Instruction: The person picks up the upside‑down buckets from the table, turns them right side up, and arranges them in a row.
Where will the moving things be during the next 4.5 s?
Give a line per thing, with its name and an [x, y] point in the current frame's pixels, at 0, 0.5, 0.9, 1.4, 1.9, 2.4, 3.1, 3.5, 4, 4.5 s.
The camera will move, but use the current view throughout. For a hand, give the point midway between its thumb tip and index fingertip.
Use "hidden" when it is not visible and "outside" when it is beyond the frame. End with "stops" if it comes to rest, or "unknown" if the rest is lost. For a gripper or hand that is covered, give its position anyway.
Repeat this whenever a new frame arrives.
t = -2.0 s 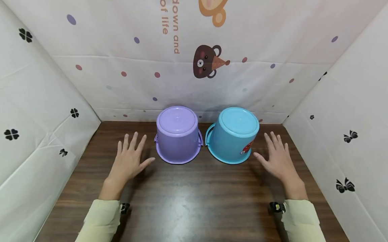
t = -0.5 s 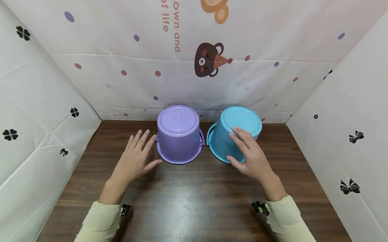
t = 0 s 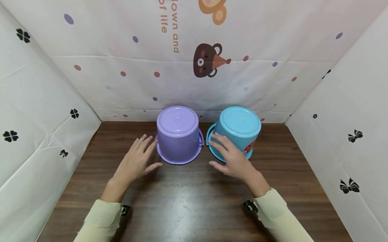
right hand: [210, 154] [202, 156] stops

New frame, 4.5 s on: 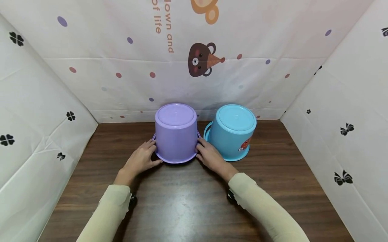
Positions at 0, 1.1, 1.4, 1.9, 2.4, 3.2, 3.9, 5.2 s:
purple plastic bucket: [176, 133] [176, 133] [178, 133] [178, 132] [178, 127] [178, 120] [178, 122] [178, 132]
left hand: [159, 157] [153, 157] [153, 156] [153, 156] [153, 151] [152, 144] [148, 136] [145, 123]
right hand: [198, 155] [201, 154] [202, 154] [203, 153] [205, 149] [207, 143] [209, 136] [211, 127]

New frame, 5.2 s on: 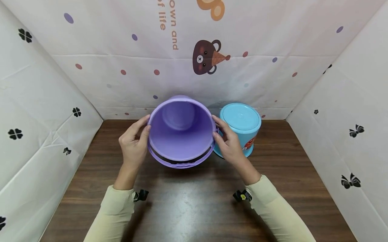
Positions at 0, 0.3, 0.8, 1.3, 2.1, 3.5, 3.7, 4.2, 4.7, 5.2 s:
left hand: [149, 121] [148, 119] [148, 116] [149, 111] [151, 109] [152, 116] [151, 116] [148, 123] [150, 127] [151, 125]
right hand: [214, 125] [214, 124] [212, 118] [211, 112] [206, 109] [206, 116] [206, 116] [205, 125] stops

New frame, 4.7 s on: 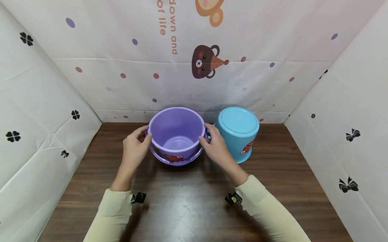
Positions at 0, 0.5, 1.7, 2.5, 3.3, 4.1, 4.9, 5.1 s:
purple plastic bucket: [176, 135] [177, 134] [178, 127] stops
left hand: [149, 130] [150, 128] [152, 119] [152, 119] [151, 119] [153, 113] [173, 117] [183, 121]
right hand: [203, 130] [202, 129] [202, 121] [202, 120] [202, 120] [205, 119] [226, 119] [233, 121]

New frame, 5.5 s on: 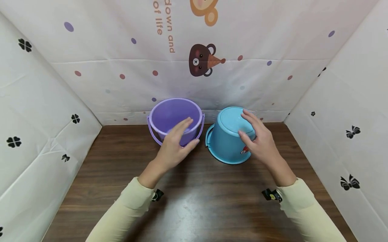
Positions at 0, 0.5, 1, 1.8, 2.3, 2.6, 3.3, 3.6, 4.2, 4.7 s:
left hand: [196, 131] [212, 143] [216, 148] stops
right hand: [242, 124] [257, 130] [262, 138] [256, 142] [254, 143] [254, 144] [252, 146] [251, 147] [251, 149] [249, 150]

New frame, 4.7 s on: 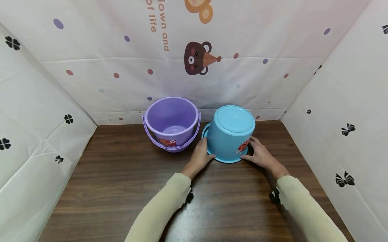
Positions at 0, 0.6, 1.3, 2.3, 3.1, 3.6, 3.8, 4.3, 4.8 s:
blue plastic bucket: [230, 134] [232, 130] [230, 127] [230, 120] [233, 122] [233, 131] stops
left hand: [212, 148] [213, 144] [213, 144] [211, 140] [211, 138] [210, 134] [209, 133] [205, 125] [205, 122]
right hand: [245, 148] [248, 145] [251, 142] [256, 138] [262, 136] [263, 137] [264, 137] [265, 133] [267, 127]

